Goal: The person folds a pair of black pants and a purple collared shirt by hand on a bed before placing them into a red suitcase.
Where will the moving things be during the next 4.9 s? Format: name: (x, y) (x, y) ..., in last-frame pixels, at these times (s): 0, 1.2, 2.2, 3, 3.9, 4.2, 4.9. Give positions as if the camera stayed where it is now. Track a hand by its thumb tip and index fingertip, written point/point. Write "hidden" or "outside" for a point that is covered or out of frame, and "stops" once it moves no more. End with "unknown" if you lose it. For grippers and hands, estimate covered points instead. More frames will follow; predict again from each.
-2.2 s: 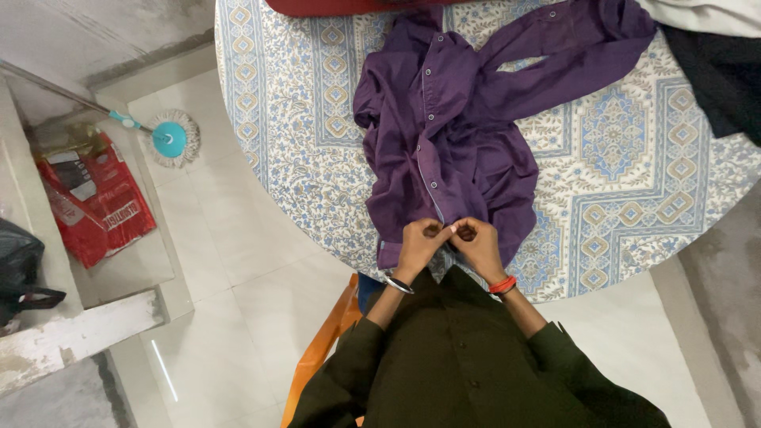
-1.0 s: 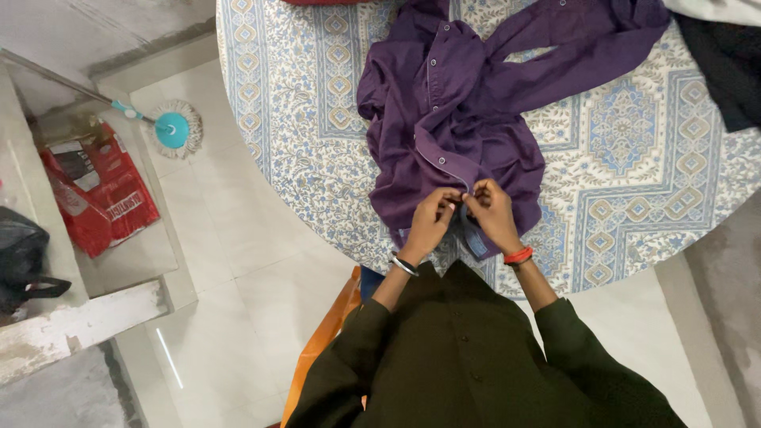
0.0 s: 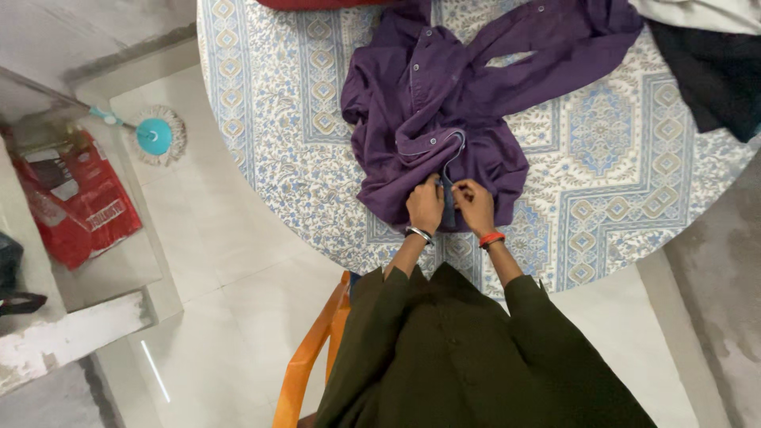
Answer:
left hand: (440, 186)/(436, 178) (434, 206)/(436, 198) (437, 208)/(438, 205) (436, 208)/(432, 203) (445, 209)/(439, 200) (440, 209)/(444, 203) (474, 131)/(475, 114)
right hand: (454, 188)/(455, 187) (444, 209)/(443, 207) (442, 220)/(446, 211) (442, 212)/(447, 209) (465, 209)/(464, 207) (454, 210)/(456, 203) (494, 173)/(513, 149)

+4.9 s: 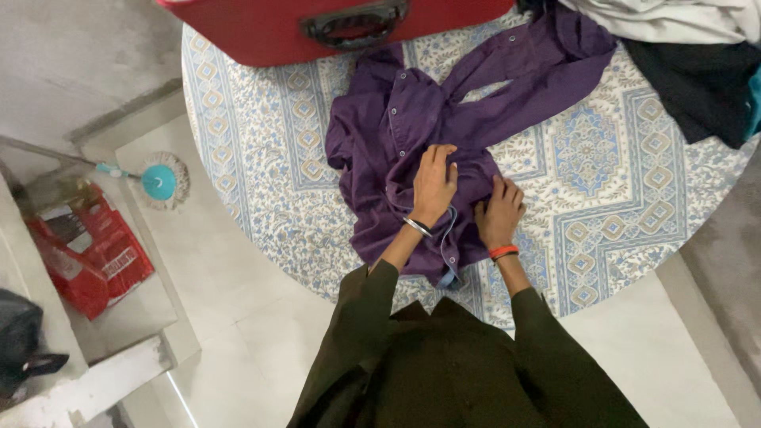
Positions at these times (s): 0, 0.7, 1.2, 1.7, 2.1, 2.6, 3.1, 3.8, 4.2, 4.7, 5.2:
purple collared shirt: (426, 155) (437, 147) (441, 176) (439, 179) (464, 175) (433, 194) (435, 185) (427, 187) (433, 190) (422, 58) (440, 119)
left hand: (453, 166)/(453, 149) (319, 48)/(316, 38) (341, 201)/(329, 170) (357, 165)/(360, 153) (322, 173)/(325, 161) (341, 233)/(348, 218) (346, 227)/(348, 215) (321, 178)/(313, 176) (318, 213)/(308, 204) (201, 68)/(205, 44) (321, 231)/(307, 203)
right hand: (480, 200)/(496, 176) (584, 177)/(584, 168) (545, 212)/(571, 199) (567, 198)/(559, 197) (645, 154)/(639, 139) (541, 211)/(558, 198) (561, 183)/(568, 183) (567, 205)/(576, 202) (586, 213)/(577, 201) (723, 8)/outside (630, 159)/(619, 141)

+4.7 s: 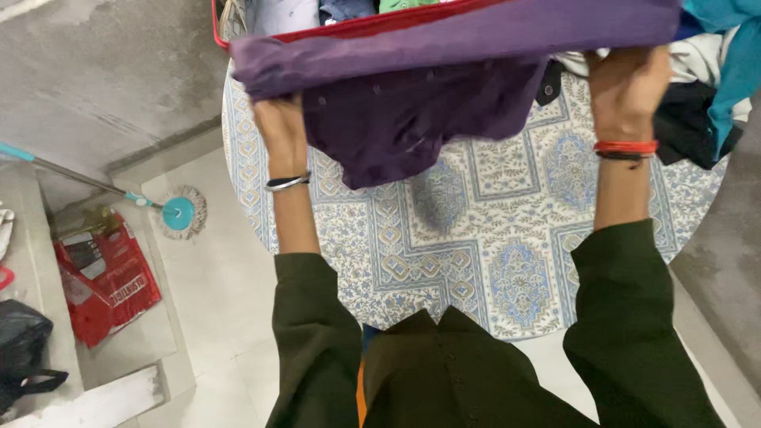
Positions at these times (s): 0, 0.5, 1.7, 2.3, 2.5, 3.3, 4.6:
purple collared shirt: (434, 71) (448, 128) (464, 186) (436, 179) (434, 161) (437, 174) (454, 186)
left hand: (253, 77)/(258, 59) (338, 226)/(328, 199) (329, 198)/(319, 188) (322, 240)/(304, 215) (309, 252)/(299, 227) (310, 294)/(313, 285) (323, 223)/(296, 208)
right hand: (668, 33)/(636, 10) (614, 166)/(604, 152) (429, 193)/(426, 176) (343, 124)/(343, 123) (361, 100)/(361, 88) (359, 290)/(360, 279) (332, 272)/(327, 261)

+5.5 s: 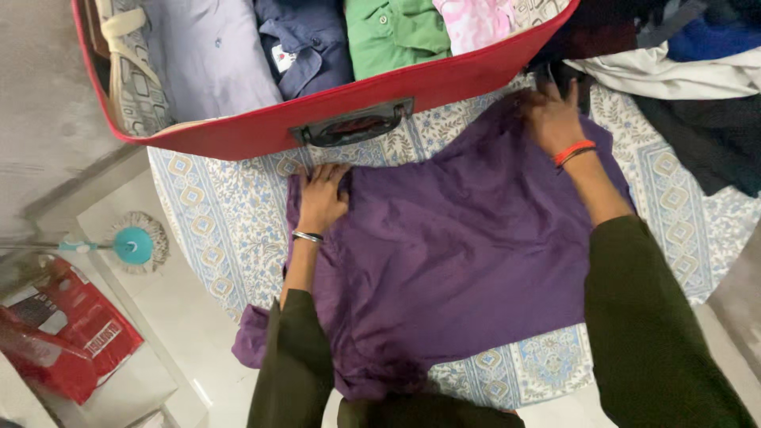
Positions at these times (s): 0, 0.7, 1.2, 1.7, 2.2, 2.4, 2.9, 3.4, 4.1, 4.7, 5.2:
purple collared shirt: (452, 244) (452, 226) (455, 233) (461, 221) (456, 234) (449, 241) (463, 246) (453, 290) (460, 236) (469, 215) (455, 222)
left hand: (340, 193)/(345, 166) (311, 173)/(299, 162) (333, 226)/(310, 204) (409, 309)/(393, 282) (393, 330)/(374, 304) (384, 347)/(366, 322) (313, 368)/(293, 362) (310, 384)/(307, 362) (292, 304)/(289, 297) (320, 249)/(312, 241) (342, 313)/(341, 298)
right hand: (531, 115)/(526, 107) (549, 100)/(565, 73) (552, 166)/(572, 134) (448, 284)/(451, 248) (552, 266)/(581, 243) (529, 303)/(551, 272) (458, 344)/(453, 328) (345, 308)/(333, 279) (390, 284)/(398, 255) (396, 263)/(415, 237) (385, 258)/(396, 252)

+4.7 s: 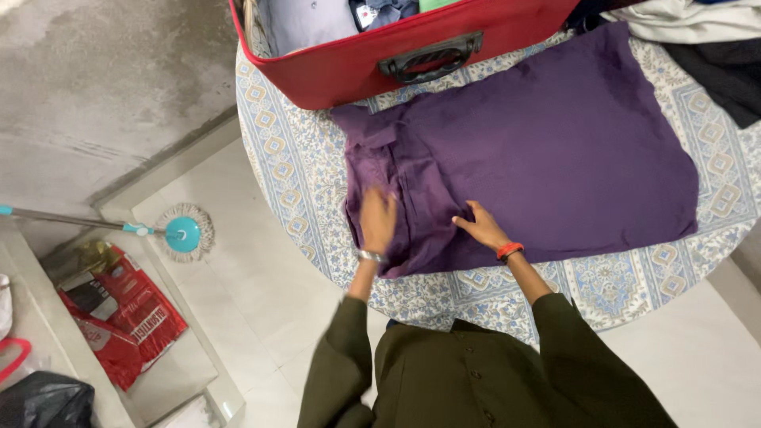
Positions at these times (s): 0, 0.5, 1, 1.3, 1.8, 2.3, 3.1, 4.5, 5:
purple collared shirt: (523, 160) (513, 164) (510, 163) (506, 164) (511, 165) (518, 161) (515, 147) (524, 150) (502, 158)
left hand: (394, 193)/(385, 189) (413, 251)/(409, 242) (407, 270)/(399, 244) (398, 258)/(388, 240) (394, 261)/(388, 253) (476, 244)/(474, 223) (446, 192)/(451, 179) (448, 267)/(443, 239) (404, 267)/(390, 261)
right hand: (454, 217)/(468, 197) (449, 202)/(453, 208) (448, 209)/(445, 183) (435, 205)/(445, 201) (450, 208)/(451, 188) (609, 198)/(599, 182) (667, 134)/(663, 131) (480, 209)/(468, 192) (389, 185)/(388, 183)

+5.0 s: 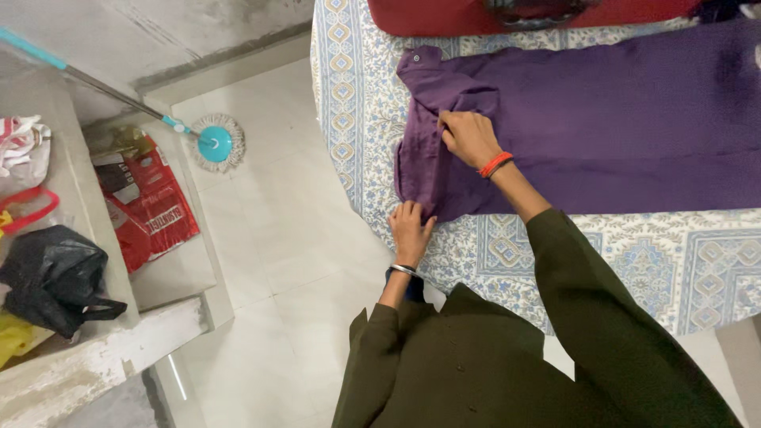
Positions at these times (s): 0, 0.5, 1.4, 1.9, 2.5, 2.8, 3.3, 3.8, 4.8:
purple collared shirt: (577, 131) (571, 116) (580, 124) (583, 133) (589, 137) (580, 136) (599, 133) (595, 128) (593, 157)
left hand: (433, 219)/(422, 210) (419, 213)/(413, 200) (471, 197)/(464, 165) (464, 199)/(457, 175) (440, 192)/(443, 174) (451, 213)/(455, 203) (494, 223)/(498, 196) (501, 118)/(504, 93) (481, 151)/(494, 135)
right hand: (446, 130)/(445, 128) (441, 118)/(436, 97) (665, 139)/(635, 122) (724, 135)/(712, 133) (723, 167)/(708, 159) (741, 180)/(727, 166) (737, 192)/outside (704, 102)/(715, 81) (740, 136)/(740, 130)

